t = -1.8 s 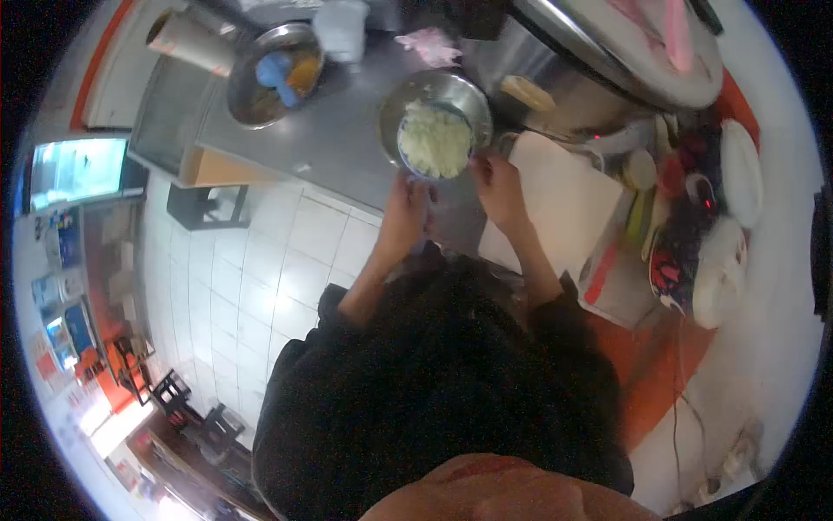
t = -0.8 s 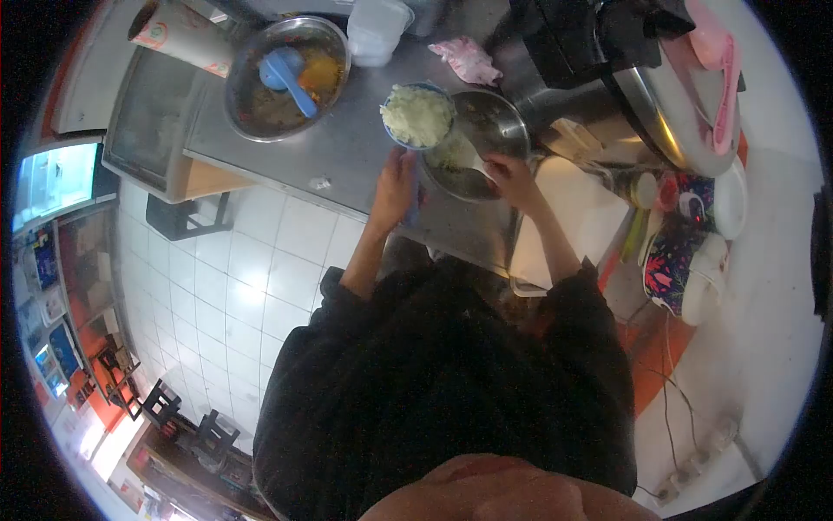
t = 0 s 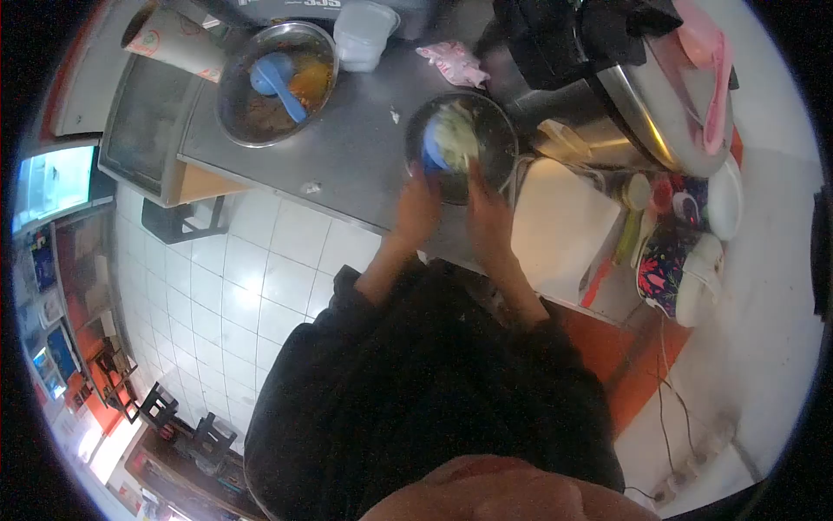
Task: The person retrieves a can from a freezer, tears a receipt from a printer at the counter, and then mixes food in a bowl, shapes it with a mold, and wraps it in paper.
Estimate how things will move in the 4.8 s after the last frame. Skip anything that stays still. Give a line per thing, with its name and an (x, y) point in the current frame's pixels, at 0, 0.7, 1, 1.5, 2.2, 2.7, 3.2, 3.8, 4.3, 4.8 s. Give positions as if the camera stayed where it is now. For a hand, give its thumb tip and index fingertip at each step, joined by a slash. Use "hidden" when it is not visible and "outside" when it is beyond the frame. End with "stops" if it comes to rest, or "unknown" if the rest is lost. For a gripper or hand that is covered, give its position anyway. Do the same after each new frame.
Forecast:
blue plastic rice mold with handle: (436, 147) (424, 137) (428, 144) (576, 232) (585, 230) (600, 253) (597, 252) (546, 221) (561, 224) (476, 144)
white rice paddle: (465, 141) (476, 126) (497, 152) (508, 169) stops
portion of rice: (453, 135) (441, 125) (452, 137) (601, 234) (604, 229) (617, 251) (615, 250) hidden hidden (555, 229)
left hand: (433, 176)/(418, 159) (426, 168)/(422, 173) (454, 184)/(455, 191) (552, 264)/(550, 255) (556, 332)/(565, 315) (572, 302)/(576, 270) (555, 240)/(564, 215) (534, 251)/(545, 195) (531, 254)/(541, 195) (509, 233)/(513, 200)
right hand: (472, 193)/(474, 158) (490, 191)/(493, 150) (509, 182)/(515, 160) (583, 254)/(575, 246) (598, 249)/(595, 243) (604, 267)/(599, 261) (603, 268)/(600, 263) (584, 252)/(587, 232) (587, 253)/(591, 237) (526, 187)/(532, 152)

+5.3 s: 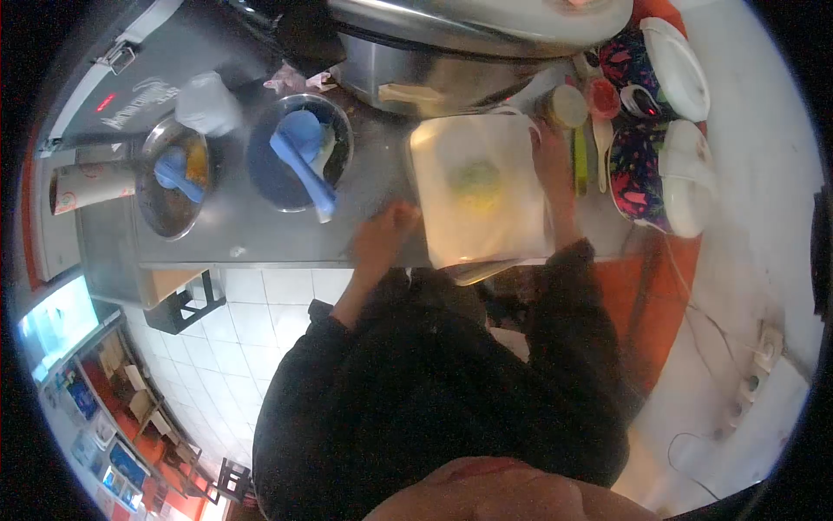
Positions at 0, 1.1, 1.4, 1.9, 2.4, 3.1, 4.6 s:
blue plastic rice mold with handle: (299, 143) (299, 143) (299, 143) (299, 143) (310, 138) (461, 176) (296, 142)
white wrapping paper sheet: (480, 189) (476, 197) (477, 198) (480, 198) (470, 190) (469, 202) (469, 202)
left hand: (408, 212)/(396, 204) (464, 150)/(460, 138) (472, 170)/(466, 160) (468, 163)/(459, 151) (430, 160)/(421, 141) (422, 188)/(407, 167) (425, 160)/(407, 145)
right hand: (530, 130)/(533, 121) (529, 154)/(523, 141) (517, 161)/(510, 147) (532, 145)/(526, 138) (276, 180)/(280, 148) (489, 207)/(482, 175) (334, 155)/(320, 122)

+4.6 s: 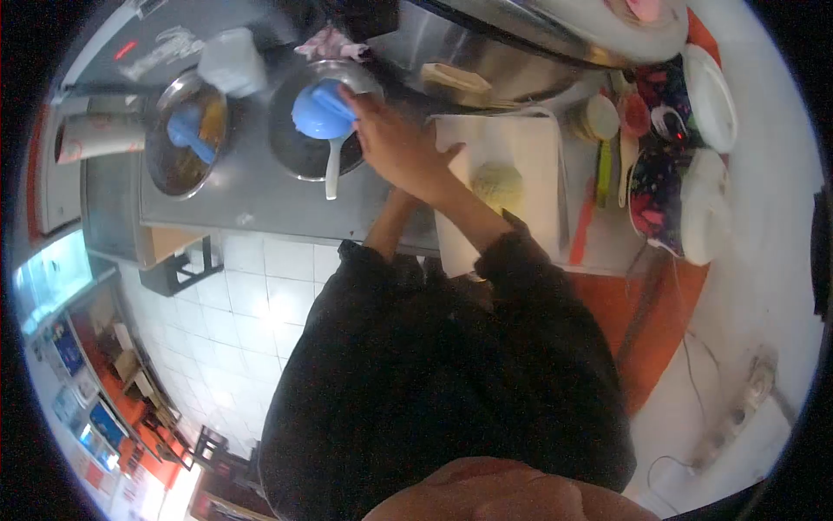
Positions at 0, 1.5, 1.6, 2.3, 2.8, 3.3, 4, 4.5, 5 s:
white wrapping paper sheet: (497, 193) (511, 196) (515, 198) (520, 198) (505, 193) (501, 198) (503, 197) (522, 201) (491, 225)
left hand: (455, 148)/(437, 130) (529, 199)/(535, 172) (532, 201)/(538, 172) (520, 211)/(508, 191) (477, 199)/(466, 186) (470, 208)/(477, 199) (485, 196)/(483, 185) (522, 178)/(512, 175) (496, 265)/(483, 197)
right hand: (367, 128)/(357, 91) (552, 225)/(554, 214) (560, 238)/(558, 224) (542, 184)/(546, 176) (539, 182)/(545, 169) (535, 197)/(528, 186) (527, 185)/(519, 172) (538, 218)/(535, 200) (508, 218)/(507, 204)

